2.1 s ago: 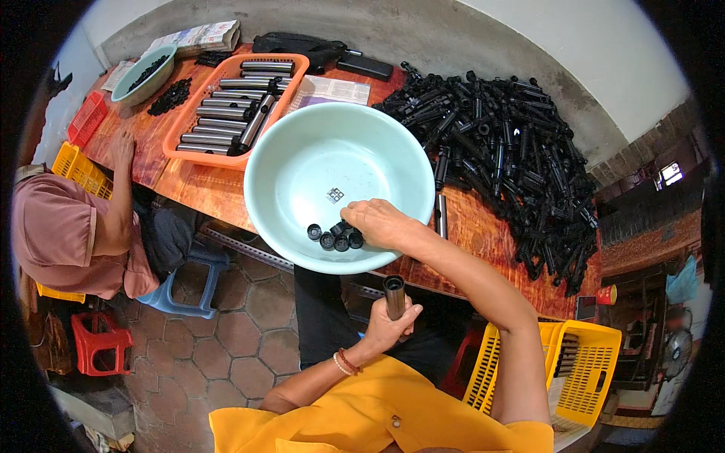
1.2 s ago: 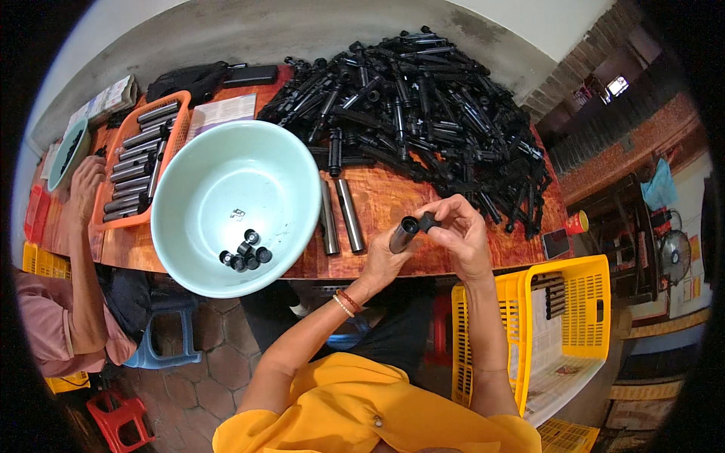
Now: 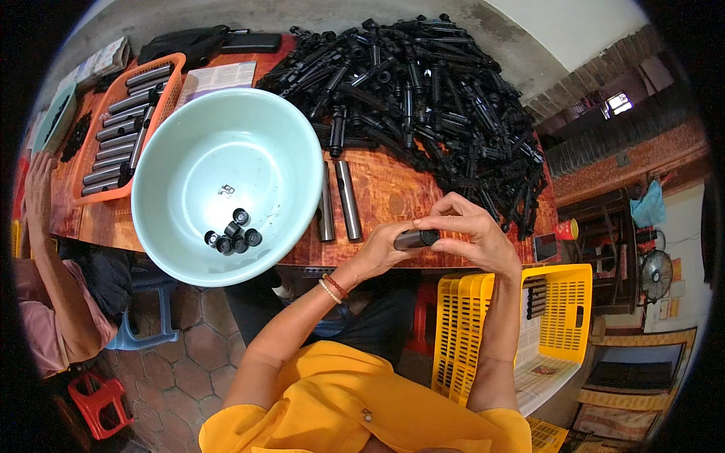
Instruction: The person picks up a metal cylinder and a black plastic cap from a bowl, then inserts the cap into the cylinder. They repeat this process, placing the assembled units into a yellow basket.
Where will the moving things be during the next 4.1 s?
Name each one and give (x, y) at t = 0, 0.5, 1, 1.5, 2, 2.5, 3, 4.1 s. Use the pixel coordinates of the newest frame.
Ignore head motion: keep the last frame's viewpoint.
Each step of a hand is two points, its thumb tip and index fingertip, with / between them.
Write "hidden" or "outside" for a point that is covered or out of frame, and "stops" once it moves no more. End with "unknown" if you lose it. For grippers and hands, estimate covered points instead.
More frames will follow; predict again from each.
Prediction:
left hand: (423, 250)/(424, 232) (422, 239)/(410, 234) (413, 252)/(416, 228) (410, 257)/(417, 234) (390, 271)/(398, 262) (401, 263)/(409, 250) (403, 261)/(411, 243) (413, 249)/(410, 225)
right hand: (434, 251)/(421, 224) (438, 239)/(427, 212) (439, 243)/(430, 217) (412, 230)/(397, 209) (363, 245)/(381, 243) (364, 224)/(391, 235) (373, 240)/(372, 229) (448, 163)/(411, 173)

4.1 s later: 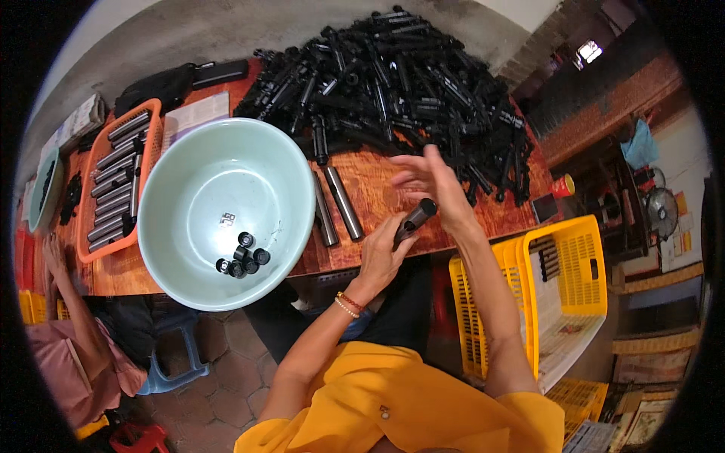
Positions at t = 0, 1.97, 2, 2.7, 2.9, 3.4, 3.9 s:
metal cylinder: (344, 204) (344, 204) (344, 204) (344, 204) (344, 204) (344, 204) (359, 229)
long black plastic insert: hidden hidden hidden (531, 178) (549, 156) (345, 213) (389, 241)
left hand: (414, 236)/(406, 214) (93, 179)/(84, 171) (96, 180)/(86, 170) (330, 321)/(334, 298) (346, 307)/(351, 293) (355, 294)/(360, 290) (364, 240)/(369, 230)
right hand: (428, 148)/(396, 165) (397, 201)/(396, 197) (413, 192)/(410, 189) (525, 179)/(529, 185) (538, 157)/(546, 154) (345, 226)/(359, 208) (376, 262)/(377, 247)

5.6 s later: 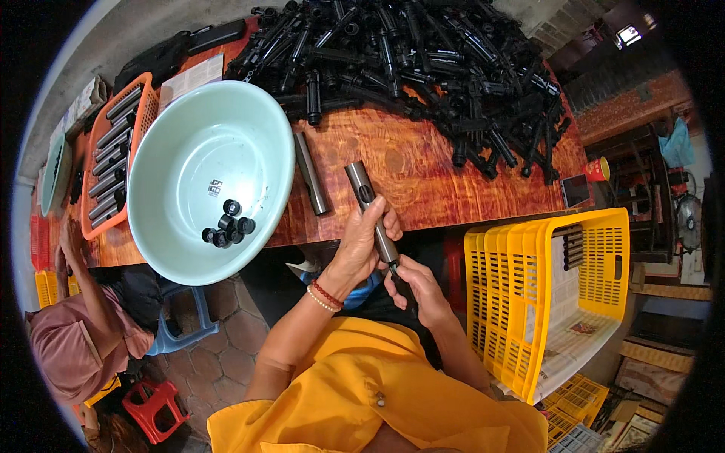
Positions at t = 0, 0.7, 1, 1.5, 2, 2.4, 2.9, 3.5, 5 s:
metal cylinder: (372, 213) (375, 214) (372, 214) (366, 206) (352, 202) (351, 202) (348, 204) (371, 199) (375, 205)
long black plastic insert: (401, 285) (398, 281) (396, 277) (403, 260) (401, 255) (400, 250) (401, 243) (435, 252) (417, 247)
left hand: (380, 195)/(380, 211) (387, 199)/(385, 214) (383, 196)/(382, 214) (356, 183)/(380, 197) (358, 170)/(361, 195) (361, 175)/(360, 197) (357, 176)/(355, 196) (388, 170)/(383, 192) (385, 178)/(385, 194)
right hand: (400, 264)/(381, 267) (398, 264)/(383, 273) (399, 260)/(386, 273) (393, 257)/(396, 237) (399, 268)/(410, 246) (404, 263)/(411, 238) (406, 258)/(412, 233) (464, 257)/(464, 195) (488, 230)/(458, 187)

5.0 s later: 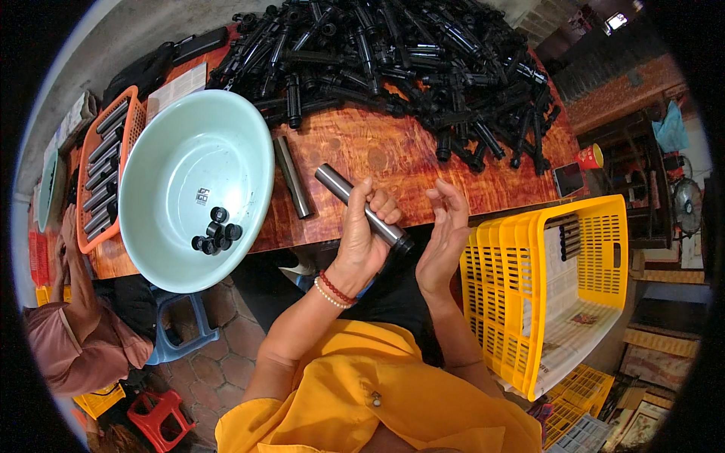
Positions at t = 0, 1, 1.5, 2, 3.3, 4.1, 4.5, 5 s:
metal cylinder: (359, 205) (348, 207) (375, 182) (383, 166) (377, 170) (371, 174) (372, 173) (380, 173)
black plastic cap: hidden hidden (226, 213) (227, 210) (394, 158) (381, 164) (382, 164) (393, 162)
left hand: (367, 176)/(368, 193) (366, 181)/(362, 202) (390, 184)/(373, 179) (386, 177)/(373, 177) (389, 176)/(374, 172) (394, 184)/(396, 165) (392, 175)/(379, 165) (381, 191)/(376, 167)
right hand: (473, 224)/(442, 182) (456, 221)/(438, 192) (472, 200)/(444, 170) (228, 204)/(210, 205) (367, 183)/(378, 150) (381, 180)/(354, 159) (379, 184)/(358, 153) (389, 179)/(370, 147)

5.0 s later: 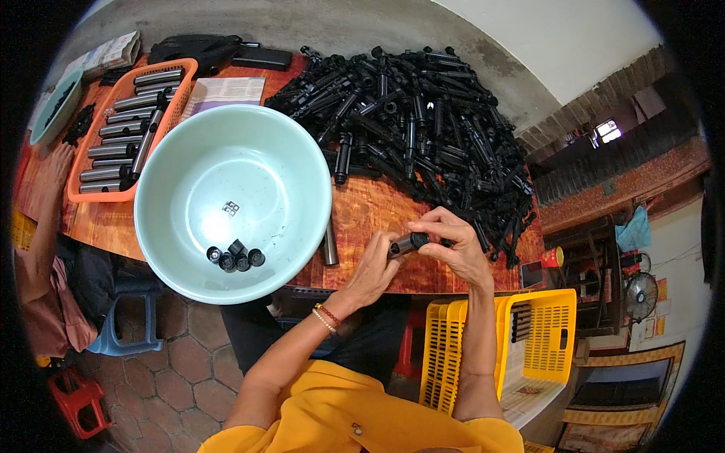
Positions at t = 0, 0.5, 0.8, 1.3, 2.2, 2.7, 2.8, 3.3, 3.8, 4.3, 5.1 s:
metal cylinder: (406, 245) (402, 247) (404, 248) (402, 249) (398, 251) hidden hidden hidden (392, 265) (373, 273) hidden
black plastic cap: (419, 239) (421, 238) (421, 242) hidden hidden hidden hidden hidden (402, 242) (392, 245) hidden
left hand: (396, 259)/(397, 238) (400, 258)/(398, 238) (398, 263)/(396, 239) (386, 264)/(382, 247) (394, 263)/(390, 250) (381, 273)/(381, 259) (385, 269)/(382, 260) (384, 261)/(381, 251) (397, 285)/(386, 270) (375, 303)/(371, 293) (111, 130)/(107, 129)
right hand: (419, 252)/(411, 224) (419, 251)/(415, 224) (419, 253)/(417, 223) (352, 246)/(363, 245) (394, 190)/(372, 210) (353, 241)/(374, 248) (356, 234)/(378, 243) (364, 204)/(373, 225) (428, 250)/(419, 228) (431, 256)/(427, 229) (394, 256)/(400, 248)

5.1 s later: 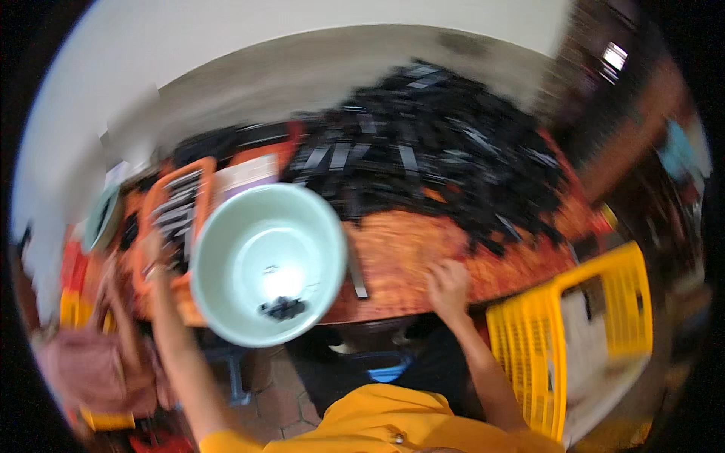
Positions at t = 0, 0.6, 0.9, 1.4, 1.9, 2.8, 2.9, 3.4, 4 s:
metal cylinder: (356, 268) (356, 268) (356, 268) (356, 268) (356, 268) (386, 304) (383, 311) (387, 335) (375, 326)
long black plastic insert: hidden hidden (405, 243) (405, 243) (403, 276) (443, 271) (440, 276) (443, 290) (435, 329)
long black plastic insert: hidden hidden hidden (558, 189) (519, 200) (418, 228) stops
left hand: (159, 228)/(156, 228) (164, 244)/(155, 227) (192, 280)/(185, 261) (359, 373)/(366, 362) (377, 301)/(352, 276) (377, 312)/(367, 299) (360, 303)/(362, 293) (403, 319)/(402, 309) (399, 323)/(401, 307)
right hand: (431, 276)/(433, 267) (530, 212)/(529, 206) (547, 211)/(558, 212) (547, 189)/(554, 183) (432, 281)/(423, 261) (433, 284)/(432, 262) (441, 282)/(431, 264) (446, 291)/(443, 275) (462, 312)/(443, 303)

